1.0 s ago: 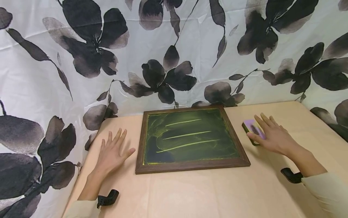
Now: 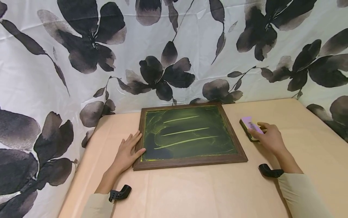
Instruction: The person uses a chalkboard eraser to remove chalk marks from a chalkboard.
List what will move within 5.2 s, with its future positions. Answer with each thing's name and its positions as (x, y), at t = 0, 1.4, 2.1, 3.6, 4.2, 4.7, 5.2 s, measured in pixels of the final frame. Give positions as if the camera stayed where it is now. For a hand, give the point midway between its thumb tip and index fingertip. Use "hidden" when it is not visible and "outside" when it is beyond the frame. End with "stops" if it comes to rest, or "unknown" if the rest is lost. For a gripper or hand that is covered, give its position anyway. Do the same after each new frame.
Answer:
purple and yellow chalkboard eraser: (251, 128) (250, 127) (215, 112) (188, 113) (173, 115) (165, 118) (177, 117)
right hand: (259, 126) (257, 126) (222, 112) (193, 114) (177, 116) (171, 119) (183, 117)

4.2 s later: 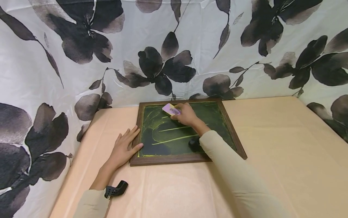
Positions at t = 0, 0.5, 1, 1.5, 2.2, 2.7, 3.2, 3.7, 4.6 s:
purple and yellow chalkboard eraser: (172, 111) (164, 113) (176, 112) (202, 110) (208, 109) (193, 108) (175, 110) (163, 115) (197, 115)
right hand: (177, 112) (170, 114) (183, 113) (207, 110) (214, 110) (198, 109) (180, 111) (167, 116) (202, 115)

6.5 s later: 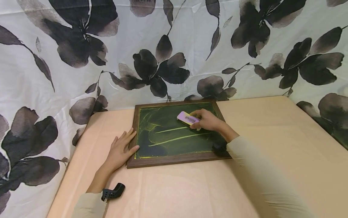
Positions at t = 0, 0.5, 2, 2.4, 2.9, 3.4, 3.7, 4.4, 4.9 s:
purple and yellow chalkboard eraser: (189, 119) (172, 122) (180, 123) (202, 119) (201, 118) (176, 119) (162, 122) (151, 130) (168, 124)
right hand: (194, 121) (176, 123) (185, 124) (208, 120) (206, 119) (181, 120) (167, 124) (156, 131) (173, 124)

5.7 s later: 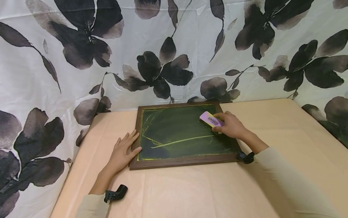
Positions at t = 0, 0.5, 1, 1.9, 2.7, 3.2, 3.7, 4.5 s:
purple and yellow chalkboard eraser: (211, 121) (212, 121) (211, 123) (191, 126) (166, 132) (153, 135) (153, 139) (197, 131)
right hand: (218, 123) (218, 124) (217, 124) (196, 128) (171, 134) (158, 137) (160, 141) (203, 134)

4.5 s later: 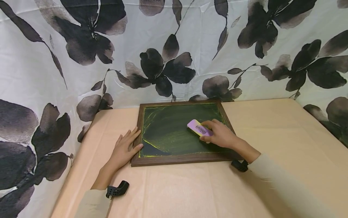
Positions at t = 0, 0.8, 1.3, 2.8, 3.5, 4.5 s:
purple and yellow chalkboard eraser: (200, 129) (217, 125) (196, 119) (154, 119) (153, 134) (153, 147)
right hand: (205, 132) (222, 127) (202, 120) (159, 120) (158, 135) (159, 147)

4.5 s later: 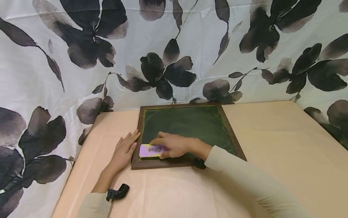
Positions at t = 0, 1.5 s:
purple and yellow chalkboard eraser: (153, 151) (243, 119)
right hand: (158, 151) (248, 119)

